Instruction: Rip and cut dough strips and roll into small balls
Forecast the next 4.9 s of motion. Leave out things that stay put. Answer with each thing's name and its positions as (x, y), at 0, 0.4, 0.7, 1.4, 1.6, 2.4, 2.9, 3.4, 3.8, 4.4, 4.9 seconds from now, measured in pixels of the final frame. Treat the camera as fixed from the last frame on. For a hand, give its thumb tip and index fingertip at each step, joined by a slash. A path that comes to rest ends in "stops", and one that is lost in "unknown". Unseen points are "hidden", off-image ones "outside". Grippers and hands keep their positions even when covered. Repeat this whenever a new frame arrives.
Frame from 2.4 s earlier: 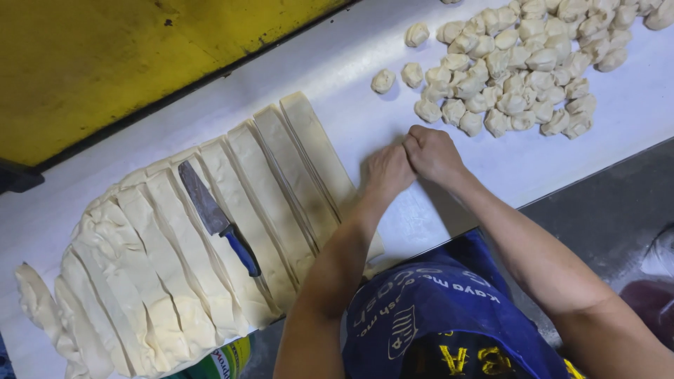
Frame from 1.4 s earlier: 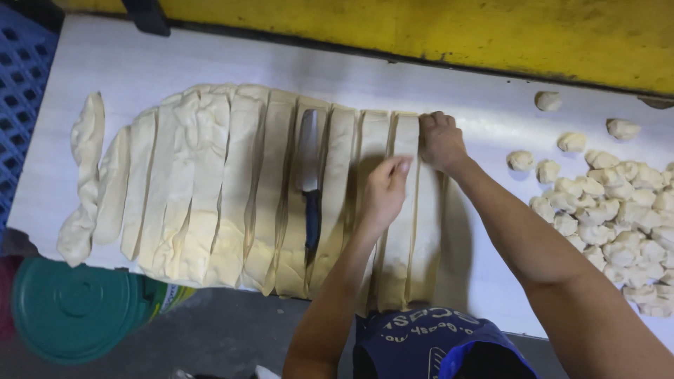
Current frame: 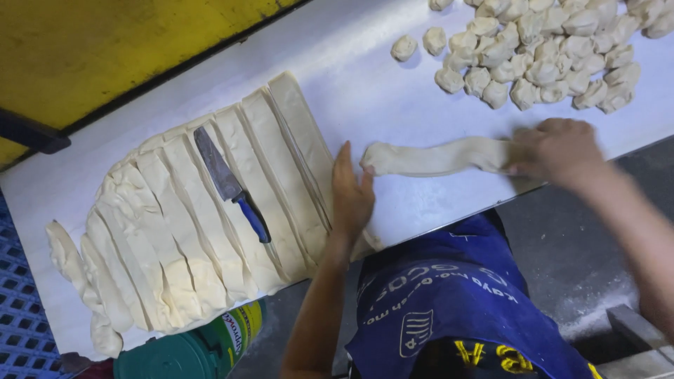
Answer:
long dough strip: (448, 157) (486, 143) (485, 133) (490, 133) (488, 131) (366, 168) (374, 153) (373, 157) (369, 170) stops
left hand: (368, 165)/(352, 145) (415, 128)/(408, 105) (409, 99)/(392, 79) (480, 146)/(470, 116) (507, 127)/(474, 133) (430, 150)/(414, 155) (438, 148)/(438, 123) (441, 141)/(438, 117) (437, 184)/(430, 170) (462, 189)/(457, 167) (471, 159)/(460, 158)
right hand: (496, 162)/(501, 140) (418, 148)/(416, 124) (415, 118)/(414, 100) (513, 165)/(531, 115) (511, 150)/(519, 123) (428, 174)/(434, 140) (442, 156)/(447, 130) (446, 138)/(447, 116) (478, 179)/(473, 155) (468, 161)/(464, 162) (471, 202)/(467, 211)

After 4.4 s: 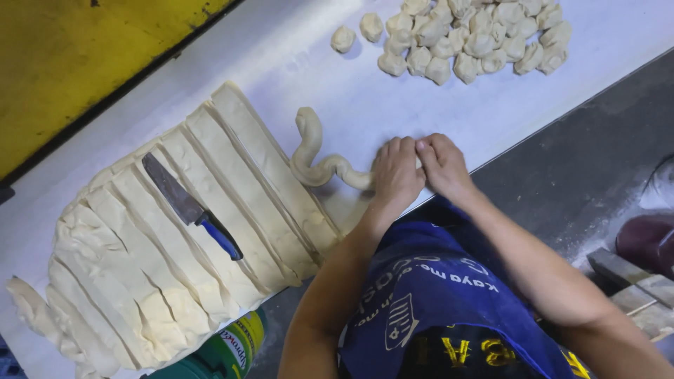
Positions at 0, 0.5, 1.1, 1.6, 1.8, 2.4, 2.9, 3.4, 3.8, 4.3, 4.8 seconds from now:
long dough strip: (331, 165) (331, 164) (323, 167) (319, 172) (316, 173) (309, 167) (305, 171) (311, 173) (325, 161) (353, 162) (346, 165)
small dough ball: hidden (437, 212) (442, 88) stops
small dough ball: hidden hidden hidden (391, 163) (416, 80) stops
small dough ball: hidden hidden hidden hidden hidden (378, 227) (395, 82) stops
left hand: (421, 171)/(413, 150) (424, 140)/(415, 139) (404, 172)/(395, 147) (414, 151)/(394, 119) (387, 159)/(382, 148) (396, 120)/(385, 124) (387, 163)/(372, 137) (407, 166)/(386, 128) (391, 137)/(373, 140) (421, 144)/(411, 126) (430, 146)/(422, 129)
right hand: (421, 143)/(419, 144) (425, 186)/(425, 194) (398, 140)/(400, 146) (392, 179)/(398, 167) (400, 129)/(401, 128) (373, 219)/(372, 219) (371, 133)/(375, 141) (377, 143)/(376, 100) (409, 138)/(399, 121) (432, 141)/(431, 122) (425, 120)/(425, 129)

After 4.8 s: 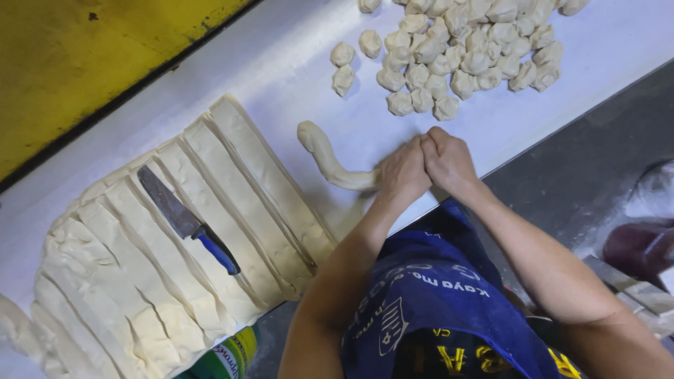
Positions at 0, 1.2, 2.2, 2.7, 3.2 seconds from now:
long dough strip: (345, 179) (336, 169) (322, 153) (334, 170) (378, 161)
small dough ball: hidden hidden (382, 189) (361, 66) (361, 66)
left hand: (429, 161)/(421, 143) (403, 129)/(398, 148) (394, 141)/(379, 142) (322, 139)/(310, 138) (374, 150)/(362, 127)
right hand: (424, 135)/(424, 143) (404, 190)/(402, 194) (367, 213)/(363, 199) (357, 188)/(358, 170) (377, 160)/(373, 137)

